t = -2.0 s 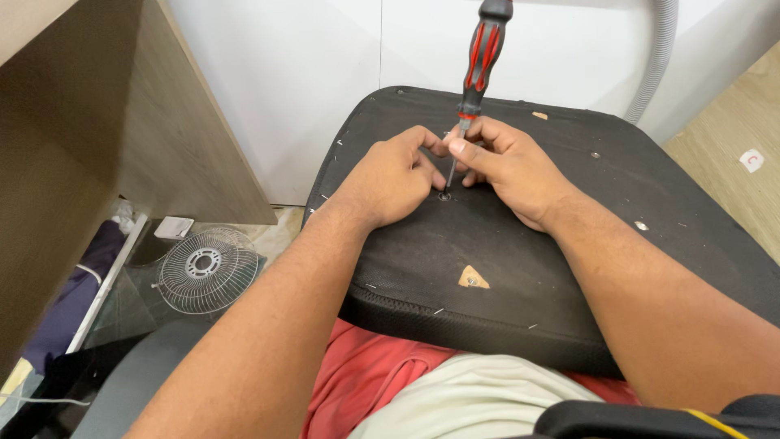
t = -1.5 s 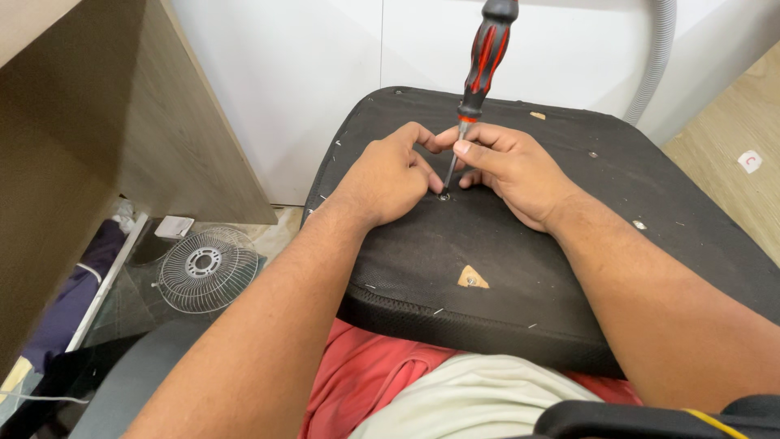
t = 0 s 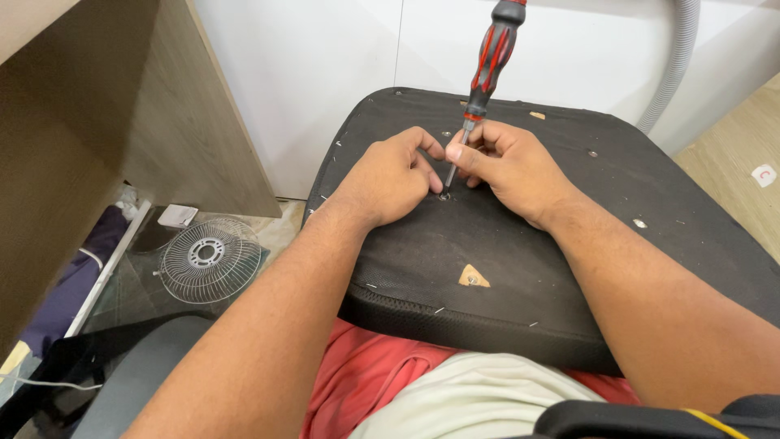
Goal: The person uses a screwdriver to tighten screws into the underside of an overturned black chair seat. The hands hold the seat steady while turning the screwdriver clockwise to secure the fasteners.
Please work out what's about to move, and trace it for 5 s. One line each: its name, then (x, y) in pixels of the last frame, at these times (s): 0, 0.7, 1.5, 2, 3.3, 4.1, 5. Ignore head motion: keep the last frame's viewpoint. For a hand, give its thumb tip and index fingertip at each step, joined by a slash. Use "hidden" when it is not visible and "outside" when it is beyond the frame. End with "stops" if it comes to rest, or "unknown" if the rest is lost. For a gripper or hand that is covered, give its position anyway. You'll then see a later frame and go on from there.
left hand: (422, 173)/(436, 160) (422, 171)/(437, 159) (449, 183)/(441, 168) (453, 194)/(434, 185) (454, 193)/(437, 185) (454, 192)/(435, 189) (449, 184)/(442, 179)

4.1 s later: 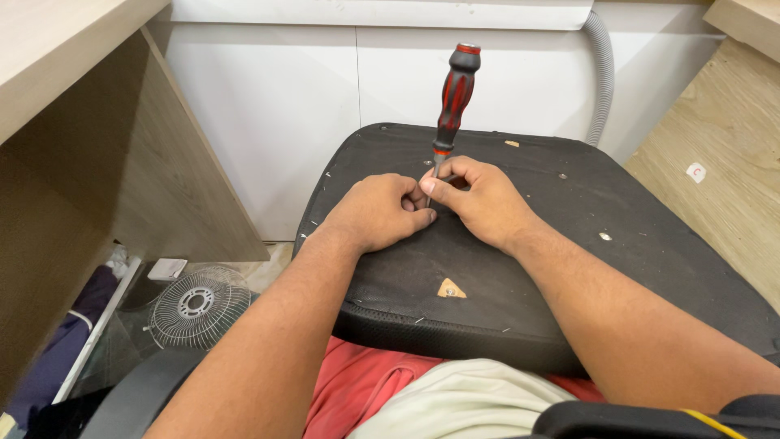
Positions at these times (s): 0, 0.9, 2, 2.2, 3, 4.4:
red and black screwdriver: (447, 126) (446, 122) (449, 125) (456, 125) (437, 122) (429, 124)
left hand: (429, 218)/(412, 216) (424, 210)/(419, 206) (401, 193)/(417, 181) (402, 195)/(416, 183) (404, 194)/(415, 182) (404, 187)/(418, 183)
right hand: (428, 182)/(425, 183) (429, 184)/(419, 175) (429, 184)/(427, 182) (427, 186)/(423, 185) (424, 184)/(414, 188) (424, 184)/(408, 183)

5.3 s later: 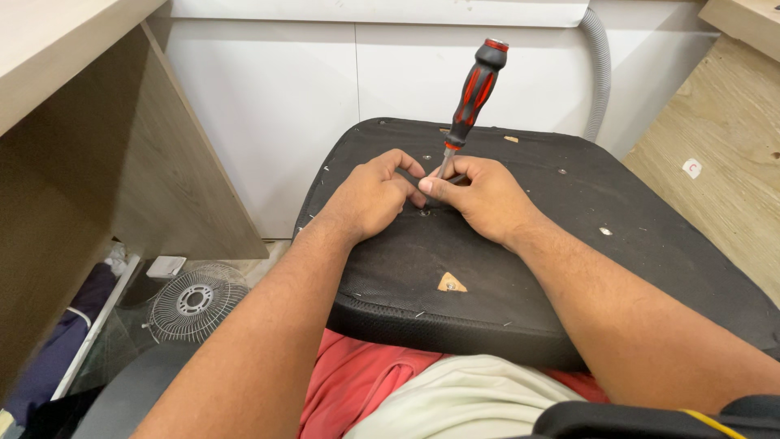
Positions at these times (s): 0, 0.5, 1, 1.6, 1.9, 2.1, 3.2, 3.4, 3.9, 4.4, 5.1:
red and black screwdriver: (462, 122) (473, 124) (454, 116) (449, 132) (436, 164) (443, 164) (467, 122) (476, 114) (453, 112) (438, 114) (447, 111)
left hand: (405, 189)/(418, 179) (402, 188)/(417, 180) (404, 187)/(417, 181) (412, 187)/(420, 185) (418, 202)/(414, 201) (418, 201)/(421, 196) (428, 196)/(425, 196) (438, 210)/(424, 202) (432, 206)/(417, 205) (434, 207)/(411, 209) (427, 207)/(413, 203)
right hand: (427, 184)/(436, 195) (428, 183)/(420, 181) (426, 181)/(440, 191) (425, 183)/(428, 186) (422, 193)/(436, 204) (423, 189)/(442, 189) (442, 150)/(453, 143) (454, 137)/(462, 132) (439, 159)/(439, 135) (428, 175)/(419, 176) (428, 175)/(430, 177)

